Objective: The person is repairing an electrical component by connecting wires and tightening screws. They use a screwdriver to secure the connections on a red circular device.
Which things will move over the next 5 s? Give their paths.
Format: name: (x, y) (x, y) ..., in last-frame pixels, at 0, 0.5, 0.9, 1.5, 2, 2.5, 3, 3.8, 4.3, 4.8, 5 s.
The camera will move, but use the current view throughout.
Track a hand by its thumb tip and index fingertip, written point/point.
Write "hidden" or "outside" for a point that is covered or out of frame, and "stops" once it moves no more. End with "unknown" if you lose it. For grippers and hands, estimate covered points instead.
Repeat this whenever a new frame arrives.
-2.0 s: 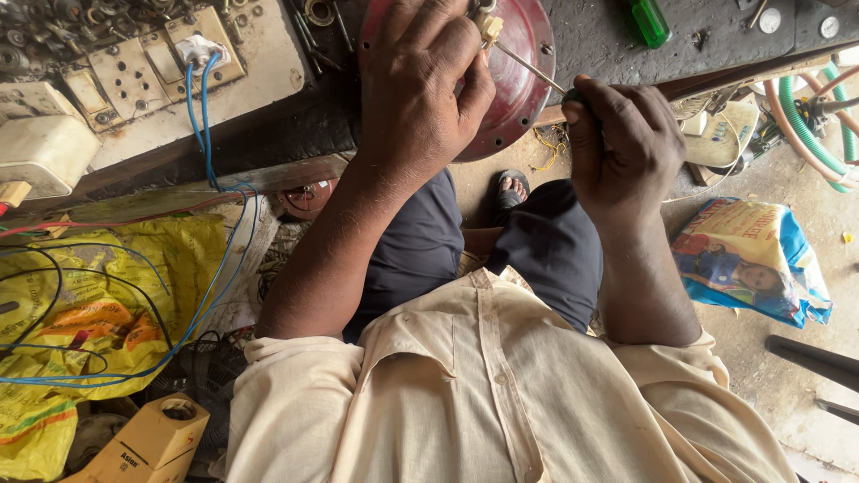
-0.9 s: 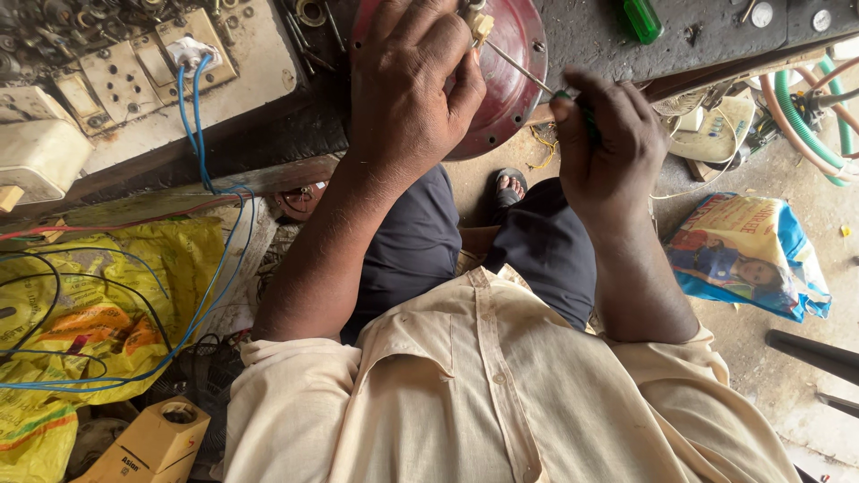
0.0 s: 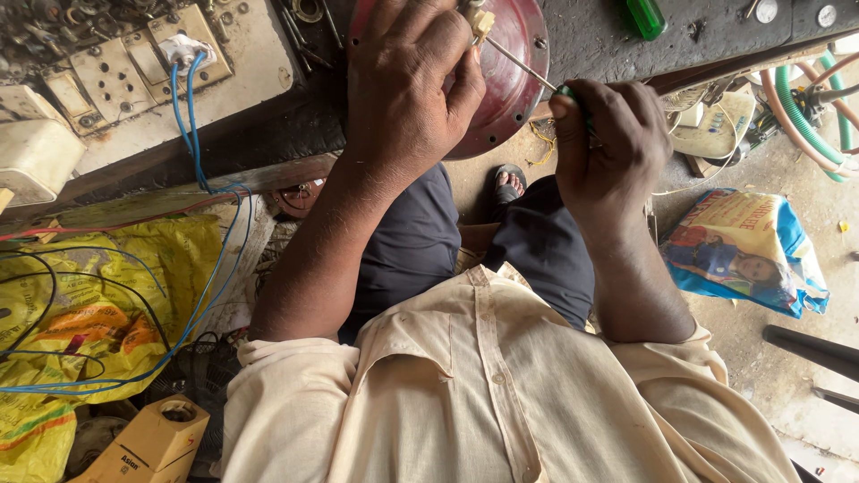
green-handled screwdriver: (556, 89) (557, 92) (554, 96) (555, 94) (549, 100) (542, 86) (542, 91) (557, 124) (514, 129) (503, 90) (513, 81)
left hand: (468, 46)/(460, 45) (468, 45)/(464, 40) (468, 46)/(457, 46) (467, 44)/(460, 42) (468, 47)/(458, 47) (469, 43)/(463, 38) (472, 45)/(459, 47) (394, 130)/(399, 108) (429, 106)/(436, 89) (439, 107)/(443, 92) (446, 116)/(459, 83)
right hand: (557, 95)/(572, 86) (555, 103)/(576, 90) (549, 113)/(580, 95) (547, 104)/(572, 89) (539, 120)/(569, 94) (543, 112)/(553, 91) (542, 109)/(551, 90) (555, 145)/(569, 118) (487, 130)/(519, 105) (470, 111)/(509, 64) (478, 111)/(519, 61)

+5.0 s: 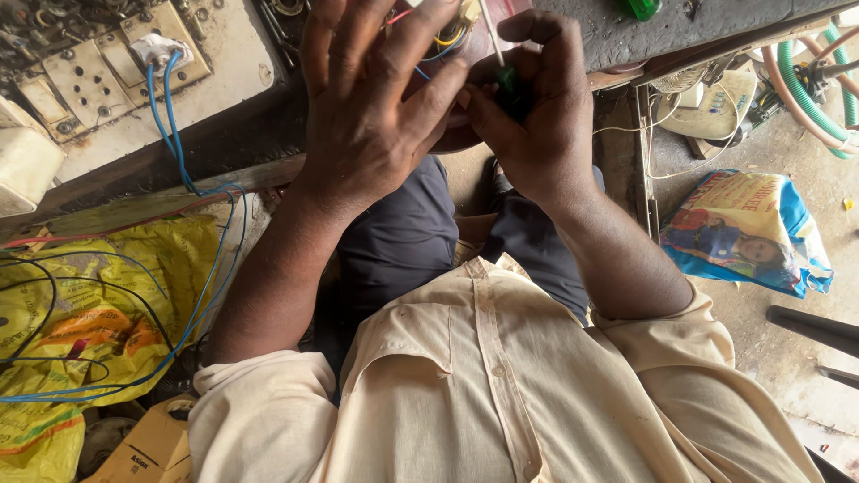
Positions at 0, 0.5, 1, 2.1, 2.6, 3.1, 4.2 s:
green-handled screwdriver: (503, 66) (518, 40) (506, 46) (585, 91) (572, 103) (527, 92) (529, 90)
left hand: (436, 103)/(449, 69) (432, 86)/(432, 68) (450, 84)/(437, 69) (444, 45)/(436, 33) (447, 39)/(440, 31) (460, 41)/(452, 41) (452, 45)/(443, 60)
right hand: (468, 98)/(509, 45) (477, 78)/(517, 8) (484, 81)/(513, 25) (535, 107)/(582, 68) (548, 121)/(580, 87) (522, 106)/(533, 75) (526, 105)/(535, 79)

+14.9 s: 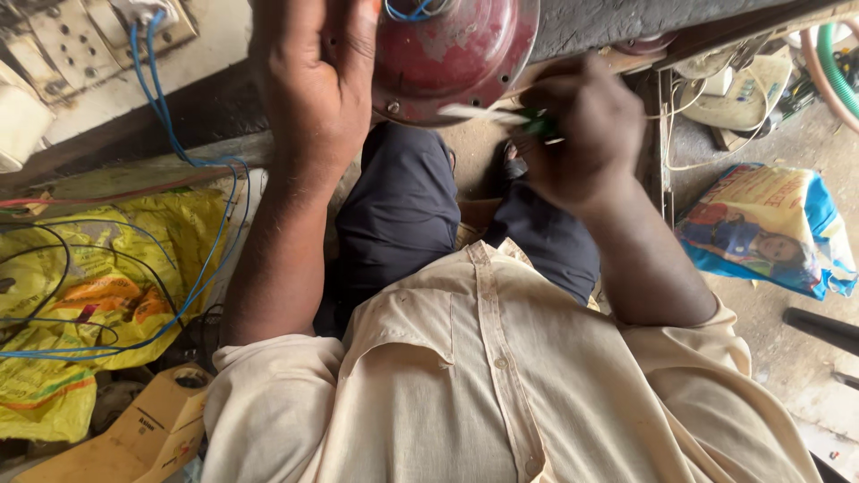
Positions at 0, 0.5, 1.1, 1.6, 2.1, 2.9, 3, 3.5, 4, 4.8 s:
green-handled screwdriver: (526, 122) (432, 101) (543, 91) (536, 11) outside (522, 8) (518, 8) (501, 10) (514, 7) (503, 1)
thin red wire: hidden outside outside outside outside outside outside (466, 7) outside outside
left hand: outside outside outside outside outside outside (459, 1)/outside (457, 5)/outside (453, 12)/outside (447, 6)/outside
right hand: (499, 110)/(534, 91) (432, 102)/(439, 77) (505, 71)/(516, 57) (469, 7)/outside outside (474, 14)/outside (471, 13)/outside (464, 15)/(486, 12) (488, 12)/(497, 15) (493, 9)/outside

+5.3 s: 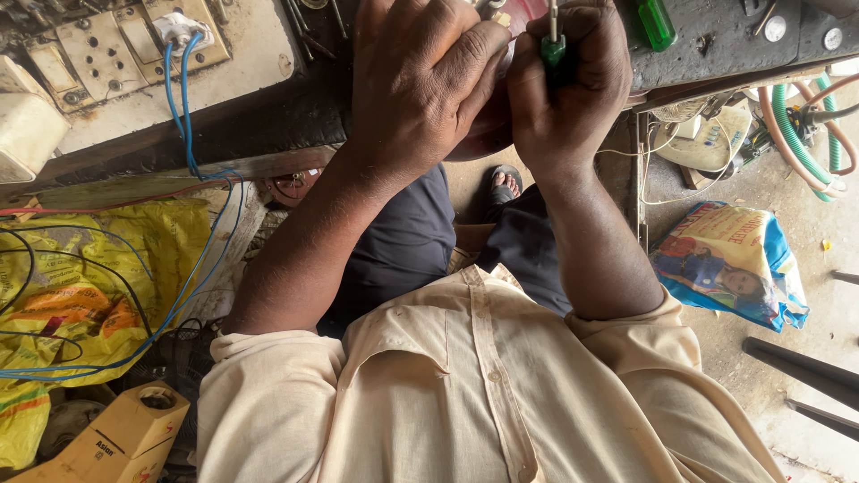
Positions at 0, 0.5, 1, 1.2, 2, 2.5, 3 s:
green-handled screwdriver: (553, 40) (599, 37) (588, 41) (577, 44) (572, 45) (566, 35) (582, 64)
left hand: (500, 58)/(501, 23) (491, 59)/(498, 35) (489, 61)/(496, 38) (490, 59)/(495, 40) (488, 61)/(495, 35) (487, 59)/(503, 22) (495, 57)/(500, 14)
right hand: (530, 39)/(542, 47) (559, 43)/(554, 42) (547, 50)/(539, 48) (538, 55)/(531, 48) (514, 60)/(523, 54) (516, 49)/(522, 55) (516, 46)/(555, 31)

